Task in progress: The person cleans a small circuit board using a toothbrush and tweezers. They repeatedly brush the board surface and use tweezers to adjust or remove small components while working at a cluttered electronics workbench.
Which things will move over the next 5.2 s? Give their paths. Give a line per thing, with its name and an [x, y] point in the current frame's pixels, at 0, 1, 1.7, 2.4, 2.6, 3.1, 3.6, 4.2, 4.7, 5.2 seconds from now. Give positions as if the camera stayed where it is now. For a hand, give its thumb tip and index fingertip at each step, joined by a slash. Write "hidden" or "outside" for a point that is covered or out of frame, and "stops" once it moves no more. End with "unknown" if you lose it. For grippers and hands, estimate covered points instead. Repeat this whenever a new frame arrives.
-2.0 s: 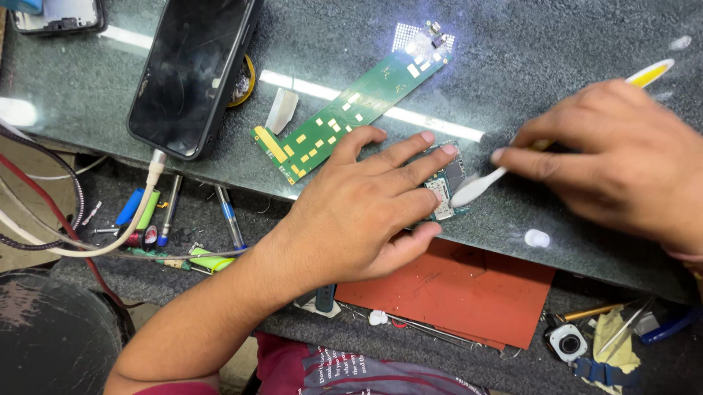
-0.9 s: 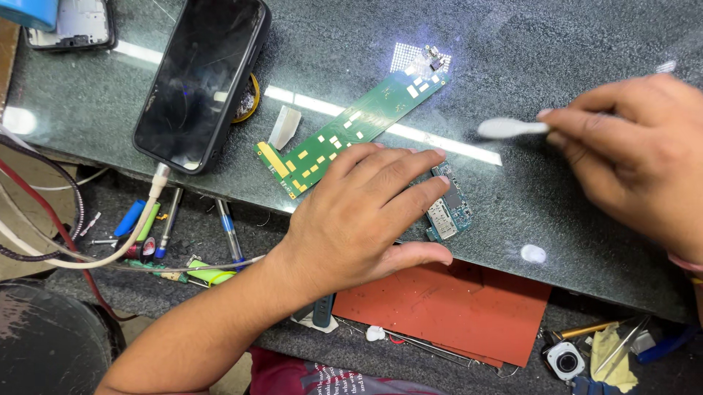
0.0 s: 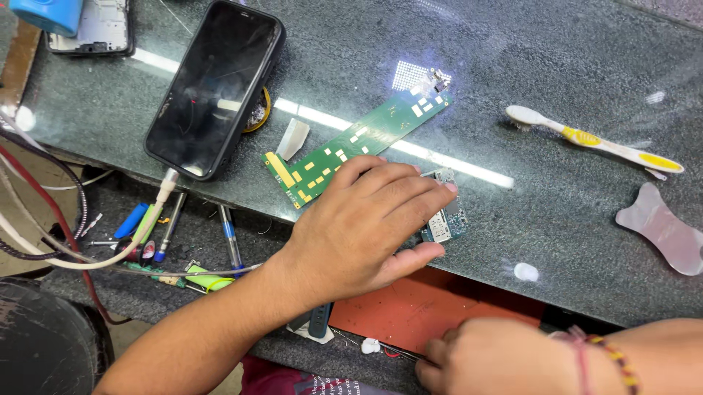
metal tweezers: hidden hidden hidden hidden [515, 349] [544, 232] [542, 221] [543, 230] [535, 239] [549, 229]
small teal circuit board: [442, 206] [440, 190] [441, 195] [436, 192] [436, 192] [437, 203] [427, 204] [422, 208] stops
long green circuit board with gold pads: [358, 143] [352, 137] [341, 127] stops
left hand: [438, 254]/[449, 191] [436, 238]/[435, 185] [425, 230]/[446, 167] [397, 215]/[440, 152] [422, 228]/[428, 148] [405, 214]/[434, 149] [416, 205]/[434, 146] [423, 246]/[447, 159] [423, 248]/[446, 157] [443, 262]/[438, 154]
right hand: [456, 389]/[438, 366] [420, 376]/[377, 362] [421, 377]/[375, 363] outside/[477, 390] [487, 360]/[498, 355] [500, 224]/[524, 219] [501, 222]/[516, 220] [489, 229]/[529, 237] [481, 229]/[521, 240] [494, 211]/[529, 221]

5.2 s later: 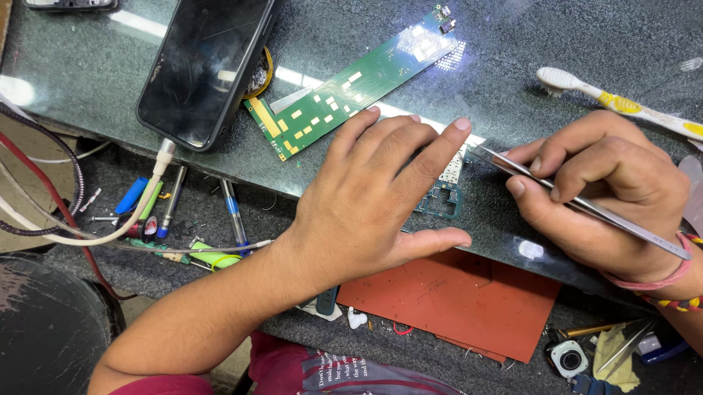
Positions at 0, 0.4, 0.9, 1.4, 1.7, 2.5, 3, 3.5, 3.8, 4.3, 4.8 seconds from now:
metal tweezers: [582, 204] [582, 206] [568, 216] [566, 220] [559, 220] [578, 218] [567, 234] [560, 242] [560, 247] [551, 260] [546, 258]
small teal circuit board: [442, 183] [433, 172] [431, 172] [432, 177] [432, 176] [437, 180] [437, 178] [436, 177] [437, 175] [443, 175] [445, 175]
left hand: [462, 240]/[462, 121] [421, 204]/[463, 129] [440, 203]/[463, 127] [441, 201]/[460, 124] [442, 199]/[458, 123] [442, 203]/[463, 134] [428, 203]/[466, 128] [431, 198]/[462, 121] [442, 203]/[460, 125] [437, 198]/[466, 129] [439, 199]/[468, 134]
right hand: [519, 186]/[560, 196] [515, 187]/[558, 197] [503, 201]/[546, 210] [501, 202]/[541, 212] [497, 203]/[534, 213] [516, 204]/[543, 203] [503, 229]/[521, 221] [492, 222]/[508, 212] [490, 228]/[504, 217] [487, 239]/[502, 231] [483, 234]/[497, 230]

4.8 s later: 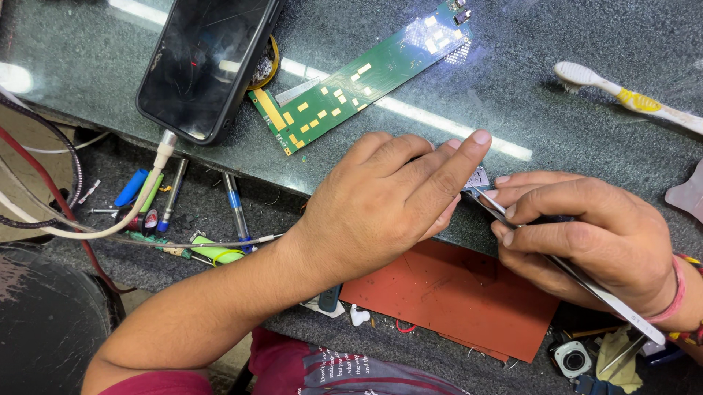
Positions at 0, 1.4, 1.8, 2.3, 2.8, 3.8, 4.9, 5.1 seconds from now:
white and yellow toothbrush: [646, 104] [646, 104] [646, 104] [646, 104] [646, 104] [659, 112] [580, 145] [602, 134]
metal tweezers: [565, 264] [567, 264] [571, 254] [557, 253] [562, 248] [478, 342] stops
left hand: [450, 199]/[485, 132] [457, 215]/[491, 125] [458, 220]/[494, 149] [464, 241]/[494, 150] [468, 242]/[496, 142] [431, 202]/[479, 122] [473, 214]/[449, 132] [424, 219]/[448, 178]
right hand: [495, 236]/[511, 233] [495, 235]/[518, 230] [501, 220]/[528, 213] [490, 224]/[518, 221] [493, 219]/[520, 218] [562, 162]/[579, 144] [556, 163]/[552, 139] [568, 150]/[577, 123]

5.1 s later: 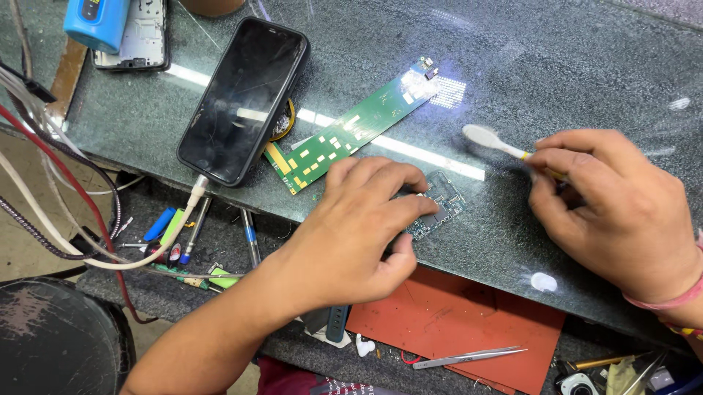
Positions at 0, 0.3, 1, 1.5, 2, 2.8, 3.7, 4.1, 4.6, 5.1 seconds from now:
white and yellow toothbrush: [555, 169] [533, 207] [522, 223] [522, 224] [522, 219] [530, 208] [534, 198] [533, 224] [533, 195] [531, 206]
small teal circuit board: [434, 205] [441, 187] [435, 189] [434, 188] [440, 190] [434, 192] [439, 195] stops
left hand: [410, 243]/[428, 206] [428, 232]/[415, 201] [426, 229]/[423, 154] [424, 227]/[423, 152] [422, 219]/[433, 159] [434, 228]/[434, 152] [433, 233]/[440, 145] [435, 233]/[442, 145] [433, 234]/[440, 150] [429, 237]/[441, 146]
right hand: [532, 182]/[535, 160] [512, 223]/[501, 200] [514, 234]/[484, 211] [511, 232]/[485, 207] [509, 237]/[487, 212] [512, 236]/[491, 210] [521, 233]/[497, 209] [519, 238]/[492, 212] [516, 230]/[489, 208] [523, 230]/[497, 211]

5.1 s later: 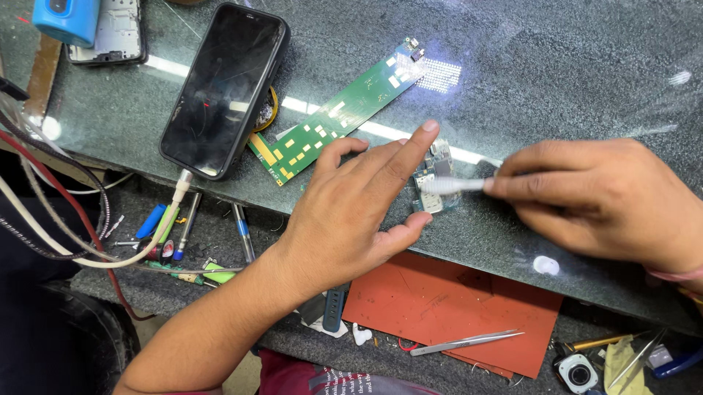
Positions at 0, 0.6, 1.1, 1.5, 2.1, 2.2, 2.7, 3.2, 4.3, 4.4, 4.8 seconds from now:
white and yellow toothbrush: [527, 184] [515, 210] [527, 210] [534, 184] [534, 194] [527, 220] [530, 214] [532, 202] [516, 233] [511, 242] [497, 248]
small teal circuit board: [435, 178] [426, 198] [432, 198] stops
left hand: [424, 222]/[431, 125] [439, 241]/[432, 124] [432, 244]/[437, 130] [431, 248]/[438, 132] [431, 249]/[437, 136] [431, 248]/[438, 137] [429, 249]/[437, 136] [430, 250]/[436, 136] [444, 246]/[430, 142] [446, 244]/[423, 147] [448, 240]/[428, 152]
right hand: [521, 212]/[494, 192] [507, 239]/[477, 219] [523, 226]/[489, 207] [525, 221]/[495, 202] [527, 229]/[494, 210] [525, 236]/[490, 217] [529, 231]/[493, 214] [527, 231]/[493, 212] [520, 254]/[487, 213] [520, 275]/[485, 223] [493, 273]/[467, 207]

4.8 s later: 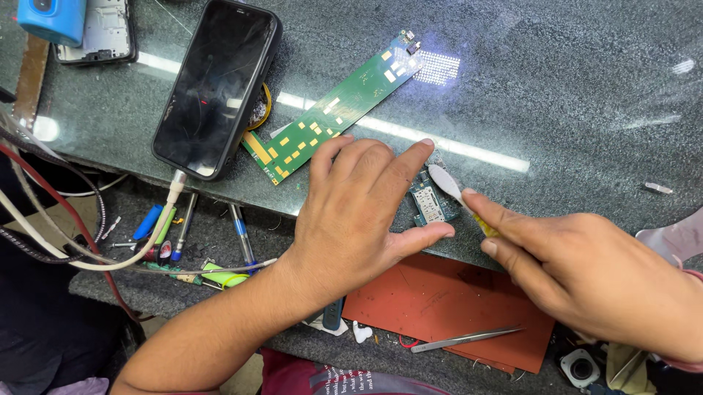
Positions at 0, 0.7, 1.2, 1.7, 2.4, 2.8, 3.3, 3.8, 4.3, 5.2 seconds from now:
white and yellow toothbrush: [497, 239] [494, 211] [526, 134] [518, 131] stops
metal tweezers: [466, 339] [466, 339] [466, 339] [466, 342] [523, 366] [551, 284] [527, 272] [525, 277] [522, 277] [515, 282]
small teal circuit board: [432, 192] [431, 193] [436, 188] [441, 180] [425, 198] stops
left hand: [447, 234]/[425, 145] [444, 234]/[425, 141] [409, 223]/[438, 155] [408, 215]/[435, 162] [396, 214]/[433, 158] [414, 220]/[429, 176] stops
right hand: [494, 265]/[466, 199] [496, 224]/[473, 169] [531, 171]/[546, 145] [495, 360]/[480, 339] [517, 389]/[525, 370] [489, 264]/[513, 264] [472, 257]/[499, 256] [469, 259]/[499, 260] [468, 260]/[492, 259] [465, 263]/[488, 263]

